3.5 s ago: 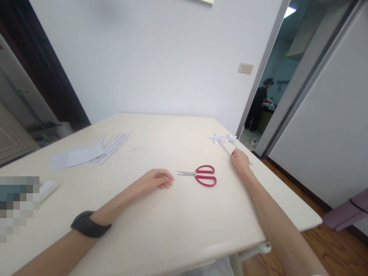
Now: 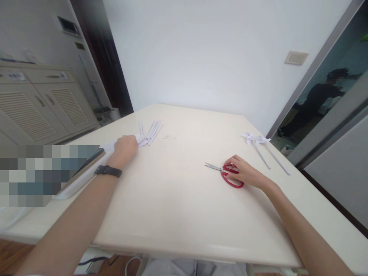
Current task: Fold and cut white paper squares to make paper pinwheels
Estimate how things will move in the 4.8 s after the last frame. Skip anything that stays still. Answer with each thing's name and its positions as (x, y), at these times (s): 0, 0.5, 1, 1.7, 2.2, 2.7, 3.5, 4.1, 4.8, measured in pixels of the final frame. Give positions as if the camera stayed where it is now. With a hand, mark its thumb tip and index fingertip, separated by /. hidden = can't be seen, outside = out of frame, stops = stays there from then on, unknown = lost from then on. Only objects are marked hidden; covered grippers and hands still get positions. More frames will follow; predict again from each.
red-handled scissors: (227, 172) (242, 158) (234, 166) (206, 157) (230, 187) (227, 176) (218, 184) (187, 203) (161, 189)
white paper square: (140, 140) (141, 139) (140, 139) (142, 140) (131, 141) (118, 143) (117, 144) (116, 144) (141, 142)
right hand: (228, 174)/(225, 168) (239, 156)/(238, 155) (232, 161)/(231, 165) (204, 158)/(199, 153) (239, 188)/(230, 193) (233, 176)/(225, 179) (224, 183)/(214, 185) (196, 206)/(178, 205) (163, 187)/(161, 186)

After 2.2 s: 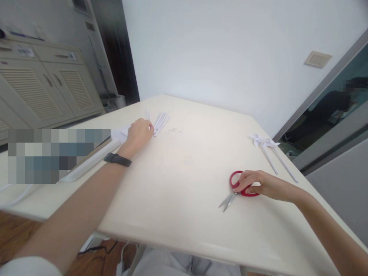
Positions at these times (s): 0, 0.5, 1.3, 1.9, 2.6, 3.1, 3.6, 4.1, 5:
red-handled scissors: (237, 189) (234, 177) (226, 185) (196, 203) (168, 185) (185, 179) (200, 174) (216, 178) (251, 177)
white paper square: (138, 132) (125, 132) (125, 133) (124, 133) (149, 133) (149, 132) (149, 132) (151, 132) (129, 131)
right hand: (247, 191)/(236, 196) (241, 178)/(232, 181) (230, 184)/(220, 185) (202, 205)/(185, 203) (169, 182)/(166, 180) unknown

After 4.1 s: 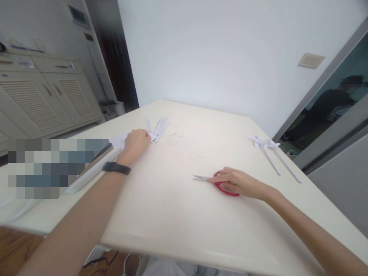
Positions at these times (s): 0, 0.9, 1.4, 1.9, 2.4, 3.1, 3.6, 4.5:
red-handled scissors: (219, 182) (254, 179) (202, 162) (132, 166) (192, 155) (184, 137) (215, 145) (177, 142)
white paper square: (152, 137) (130, 138) (128, 137) (148, 140) (149, 138) (136, 139) (126, 140) (149, 138)
right hand: (223, 185)/(208, 182) (257, 175)/(256, 179) (202, 153)/(198, 158) (130, 165)/(134, 161) (185, 152)/(186, 150) (184, 138)/(182, 137) (213, 145)/(210, 145) (179, 143)/(175, 143)

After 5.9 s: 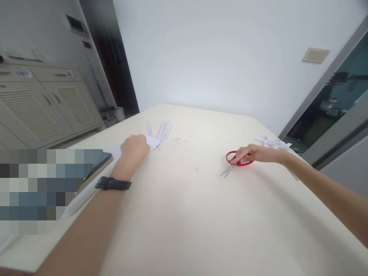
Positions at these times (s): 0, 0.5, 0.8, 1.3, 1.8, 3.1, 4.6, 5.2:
red-handled scissors: (235, 162) (213, 154) (230, 172) (237, 160) (217, 153) (211, 171) (213, 155) (193, 191)
white paper square: (150, 143) (151, 141) (153, 143) (151, 142) (151, 143) (154, 147) (157, 145) (157, 146)
left hand: (148, 148)/(144, 144) (152, 149)/(148, 145) (155, 149)/(152, 144) (154, 149)/(150, 145) (152, 149)/(150, 145) (153, 146)/(149, 141) (159, 141)/(154, 137) (159, 140)/(155, 136)
right hand: (239, 163)/(231, 164) (217, 156)/(213, 155) (234, 170)/(227, 172) (240, 162)/(234, 162) (221, 155)/(217, 154) (216, 172)/(210, 170) (212, 159)/(211, 155) (199, 187)/(191, 189)

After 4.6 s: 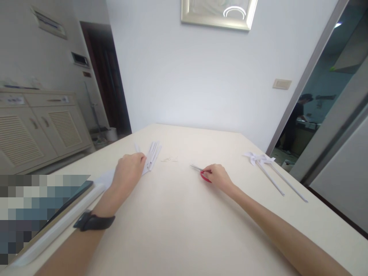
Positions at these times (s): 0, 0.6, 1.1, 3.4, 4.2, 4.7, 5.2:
red-handled scissors: (203, 173) (180, 216) (214, 196) (243, 178) stops
white paper square: (145, 167) (145, 168) (114, 175) (148, 165) (147, 167) (189, 173) (209, 197)
left hand: (147, 163)/(143, 159) (147, 162)/(143, 158) (148, 164)/(144, 160) (149, 172)/(145, 169) (148, 168)/(145, 164) (180, 168)/(177, 169) (202, 190)/(200, 187)
right hand: (200, 178)/(200, 175) (186, 211)/(177, 214) (216, 194)/(204, 196) (321, 172)/(302, 200) (225, 199)/(217, 195) (225, 205)/(221, 200) (226, 190)/(223, 193)

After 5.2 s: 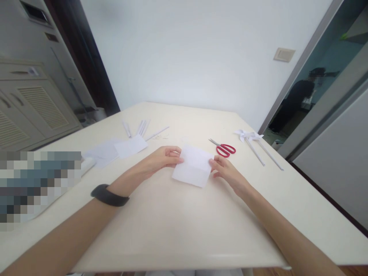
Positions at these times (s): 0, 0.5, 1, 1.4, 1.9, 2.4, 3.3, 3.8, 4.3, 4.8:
white paper square: (194, 166) (199, 158) (193, 165) (194, 168) (200, 165) (205, 160) (205, 152) (205, 149) (207, 145) (208, 146)
left hand: (187, 160)/(186, 158) (190, 161)/(189, 159) (191, 163)/(194, 153) (190, 168)/(191, 152) (197, 173)/(200, 171) (196, 172)/(196, 177) (192, 161)/(192, 166) (193, 161)/(192, 165) (192, 157)/(191, 163) (191, 158)/(191, 164)
right hand: (209, 160)/(208, 163) (213, 160)/(209, 162) (212, 169)/(199, 161) (210, 160)/(209, 147) (210, 162)/(205, 167) (214, 159)/(209, 161) (209, 159)/(205, 160) (211, 157)/(208, 158) (212, 156)/(210, 161) (213, 157)/(216, 168)

